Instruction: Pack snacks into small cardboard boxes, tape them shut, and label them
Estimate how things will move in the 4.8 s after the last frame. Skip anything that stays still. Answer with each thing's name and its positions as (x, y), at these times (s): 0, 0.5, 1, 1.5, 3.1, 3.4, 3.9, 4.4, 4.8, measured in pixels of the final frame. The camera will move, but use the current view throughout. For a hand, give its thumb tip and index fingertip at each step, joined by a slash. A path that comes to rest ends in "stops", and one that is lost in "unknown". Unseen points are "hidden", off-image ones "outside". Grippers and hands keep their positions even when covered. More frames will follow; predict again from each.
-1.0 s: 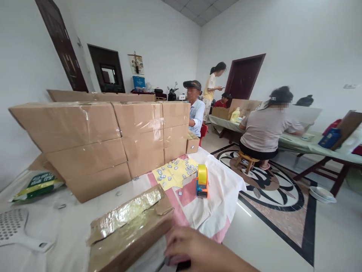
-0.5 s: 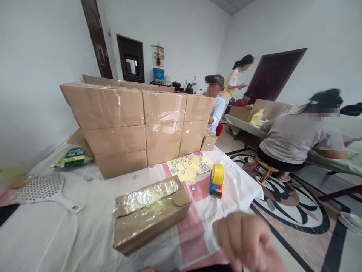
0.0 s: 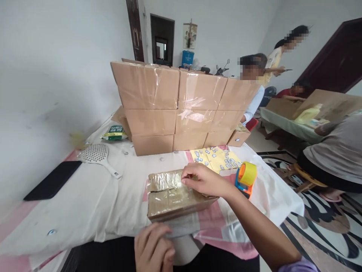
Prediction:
small taped cardboard box: (176, 195) (174, 194) (179, 198) (178, 191) (151, 192) (154, 188) (158, 185) stops
small white label sticker with blue border: hidden hidden hidden hidden (202, 181) (206, 180) (204, 190) (202, 185) (200, 182)
left hand: (174, 240)/(176, 234) (191, 214)/(193, 202) (187, 221)/(192, 209) (185, 207)/(189, 198) (150, 201)/(146, 203) (156, 198)/(156, 198) (163, 196)/(161, 197) (164, 195)/(160, 199) (165, 193)/(162, 197)
right hand: (182, 180)/(184, 184) (180, 181)/(182, 184) (214, 146)/(217, 151) (209, 153)/(211, 151) (203, 178)/(204, 181) (206, 178)/(207, 181) (204, 190)/(209, 190) (204, 189)/(206, 185) (203, 187)/(205, 184)

